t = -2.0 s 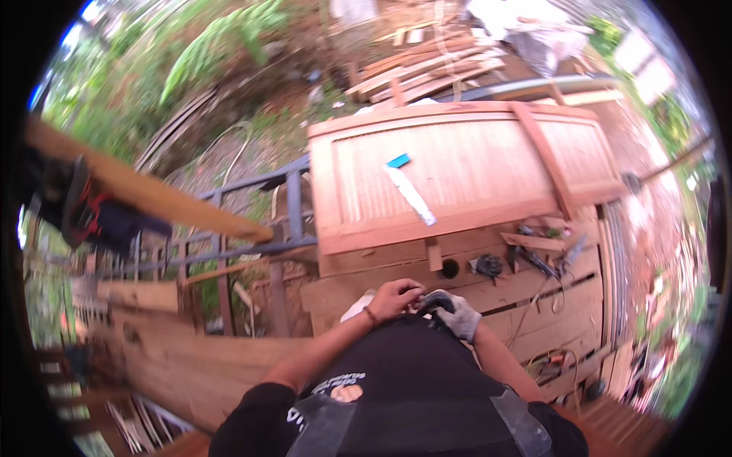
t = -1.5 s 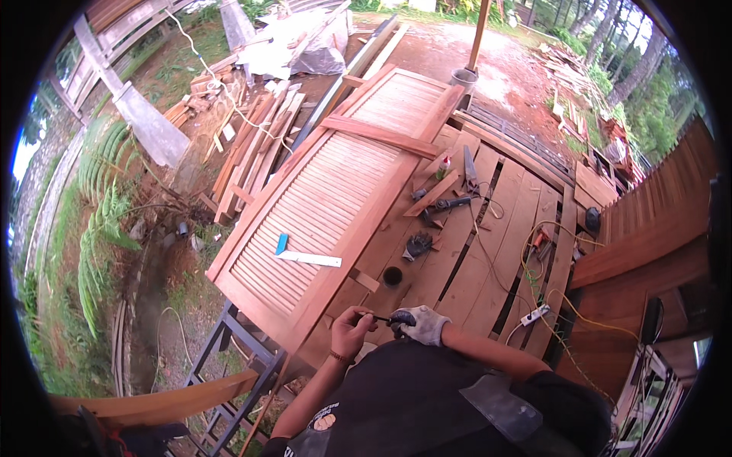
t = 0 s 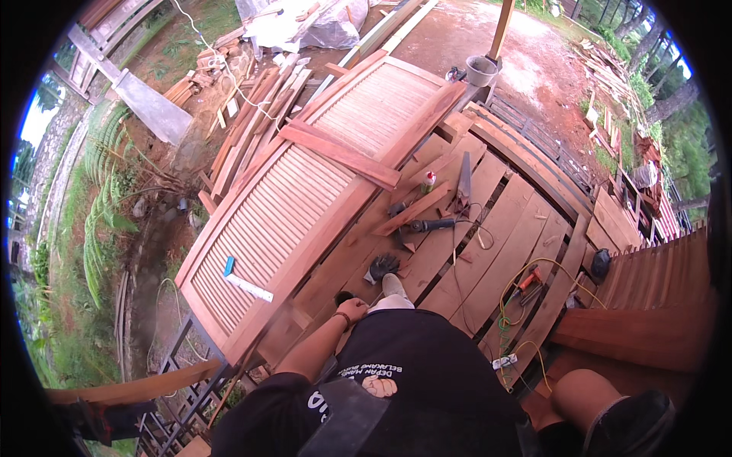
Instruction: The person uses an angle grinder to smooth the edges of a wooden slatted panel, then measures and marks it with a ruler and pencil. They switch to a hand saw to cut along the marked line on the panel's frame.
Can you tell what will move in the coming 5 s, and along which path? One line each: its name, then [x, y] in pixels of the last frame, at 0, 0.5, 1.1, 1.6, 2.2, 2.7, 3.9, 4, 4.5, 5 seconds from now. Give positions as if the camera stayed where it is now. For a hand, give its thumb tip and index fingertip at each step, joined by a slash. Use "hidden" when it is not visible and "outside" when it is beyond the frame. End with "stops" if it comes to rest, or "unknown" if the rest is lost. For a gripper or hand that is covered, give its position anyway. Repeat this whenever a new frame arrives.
black corded angle grinder: [429, 225] [429, 225] [429, 225] [432, 220] [450, 236] [368, 316] [353, 345] [355, 355] [334, 387] [325, 373]
left hand: [368, 307]/[365, 308] [353, 285]/[352, 289] [441, 319]/[415, 316] [434, 301]/[421, 300] [444, 336]/[440, 338] [396, 417]/[400, 416] [251, 366]/[253, 367] [239, 353]/[246, 356] [253, 347]/[258, 356] [258, 353]/[256, 359]
right hand: outside/[627, 423] [590, 193]/[577, 185] [459, 264]/[459, 252] [448, 227]/[445, 220] [467, 241]/[464, 238] [393, 316]/[387, 306] [365, 365]/[385, 357] [368, 376]/[385, 368] [345, 410]/[363, 408] [337, 397]/[351, 396]

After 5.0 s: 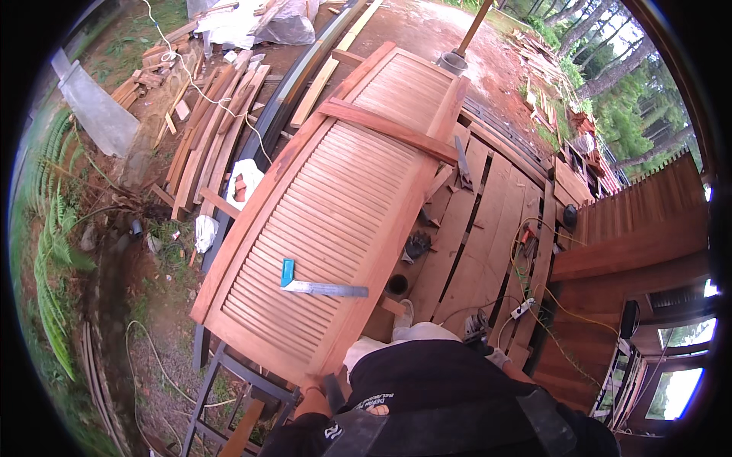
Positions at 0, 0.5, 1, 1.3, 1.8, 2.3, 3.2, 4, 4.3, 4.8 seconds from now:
black corded angle grinder: [477, 332] [478, 332] [461, 332] [424, 324] [338, 361] [379, 347] [297, 283] [229, 276] stops
left hand: [314, 373]/[310, 382] [320, 368]/[315, 376] [326, 363]/[319, 370] [370, 350]/[368, 346] [404, 365]/[391, 340] [407, 370]/[406, 352] [341, 305]/[324, 310] [281, 338]/[275, 352] stops
right hand: [472, 359]/[476, 355] [474, 357]/[479, 353] [471, 339]/[476, 332] [443, 332]/[444, 323] [359, 367]/[340, 353] [374, 330]/[362, 322] [295, 290]/[298, 279] [229, 289]/[227, 280] stops

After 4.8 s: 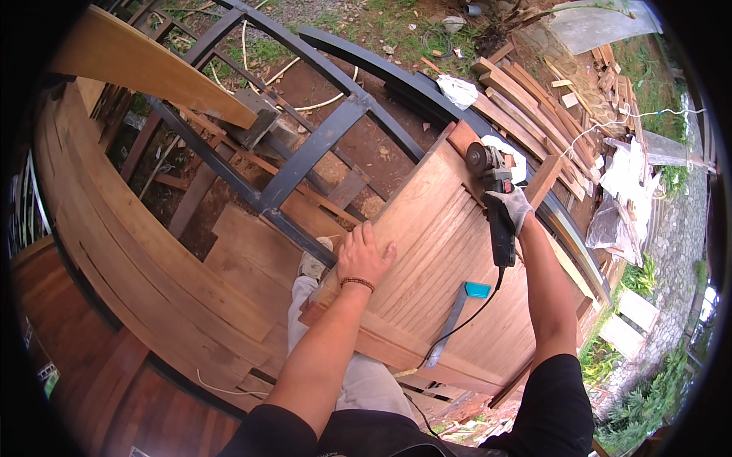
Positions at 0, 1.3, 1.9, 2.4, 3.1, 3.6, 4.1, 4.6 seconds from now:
black corded angle grinder: [498, 199] [497, 185] [497, 169] [497, 177] [501, 295] [462, 342] [436, 328] [399, 284]
left hand: [390, 245]/[366, 222] [392, 247]/[367, 224] [392, 247]/[368, 224] [393, 246]/[369, 223] [381, 236]/[367, 211] [274, 373]/[270, 368] [300, 372]/[300, 369] [344, 387]/[337, 382]
right hand: [484, 194]/[489, 194] [484, 179]/[489, 180] [484, 162]/[489, 161] [484, 171]/[490, 171] [490, 294]/[495, 284] [447, 344]/[457, 329] [421, 336]/[428, 318] [389, 296]/[387, 278]

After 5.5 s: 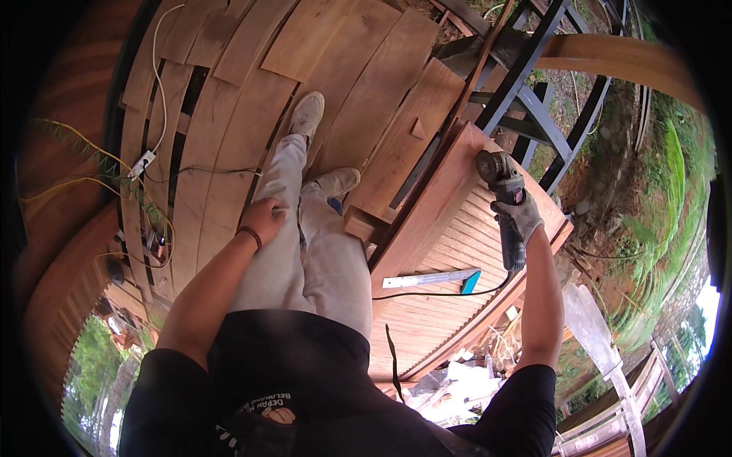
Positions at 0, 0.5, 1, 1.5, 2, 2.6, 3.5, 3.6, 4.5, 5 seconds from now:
black corded angle grinder: [508, 206] [522, 204] [556, 194] [503, 204] [457, 245] [414, 318] [384, 342] [389, 340] [423, 316] [416, 316]
steel try square with teal handle: [440, 279] [440, 279] [440, 279] [440, 279] [440, 279] [440, 279] [428, 162] [422, 153] [490, 97] [481, 116]
left hand: [282, 213]/[277, 206] [376, 266]/[384, 243] [423, 344]/[415, 339] [375, 288]/[379, 283] [422, 282]/[416, 260] [403, 315]/[409, 286] [445, 126]/[444, 120] [432, 112]/[430, 108] [451, 138]/[463, 121] [466, 113]/[471, 101]
right hand: [493, 204]/[501, 194] [509, 202]/[513, 193] [543, 186]/[551, 177] [490, 194]/[495, 191] [478, 255]/[459, 234] [423, 318]/[421, 302] [395, 346]/[395, 329] [401, 344]/[400, 325] [434, 320]/[431, 297] [429, 321]/[426, 297]

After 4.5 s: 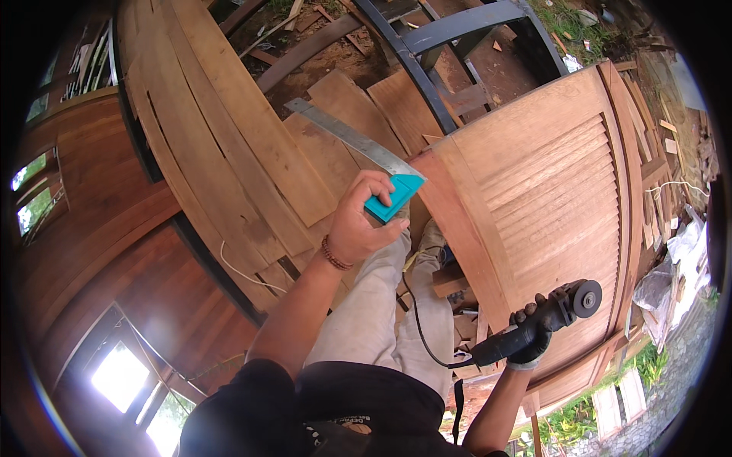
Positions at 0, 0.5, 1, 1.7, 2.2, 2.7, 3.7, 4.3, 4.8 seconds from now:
steel try square with teal handle: [372, 157] [382, 187] [419, 206] [446, 209] [452, 193] stops
left hand: [397, 217]/[385, 201] [376, 197]/[366, 186] [369, 193]/[364, 187] [412, 197]/[407, 198] [415, 180]/[411, 182] [414, 185]/[410, 185] [414, 186]/[411, 186] [416, 185]/[413, 187] [410, 184]/[405, 184]
right hand: [547, 322]/[540, 295] [543, 325]/[537, 298] [544, 331]/[538, 306] [543, 328]/[538, 303] [542, 324]/[536, 297] [542, 320]/[537, 294] [537, 317]/[533, 293] stops

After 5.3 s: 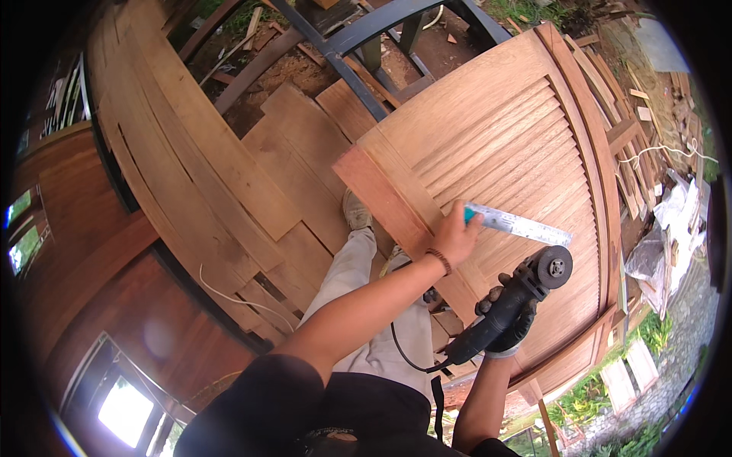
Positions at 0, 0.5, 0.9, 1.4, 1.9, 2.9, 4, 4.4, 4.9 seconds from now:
black corded angle grinder: [512, 304] [534, 244] [495, 208] [458, 138] [469, 125] [467, 120] [442, 112] [431, 111] [428, 110]
steel try square with teal handle: [507, 223] [503, 247] stops
left hand: [478, 218]/[468, 215] [523, 315]/[499, 279] [506, 285]/[483, 257] [447, 234]/[406, 224] [453, 242]/[418, 229] [452, 242]/[417, 227] [457, 239]/[422, 224] stops
right hand: [539, 304]/[510, 274] [561, 253]/[520, 224] [526, 193]/[472, 207] [445, 150]/[440, 132] [459, 149]/[457, 121] [458, 143]/[455, 111] [436, 135]/[429, 100] [424, 133]/[417, 102] [419, 131]/[413, 99]

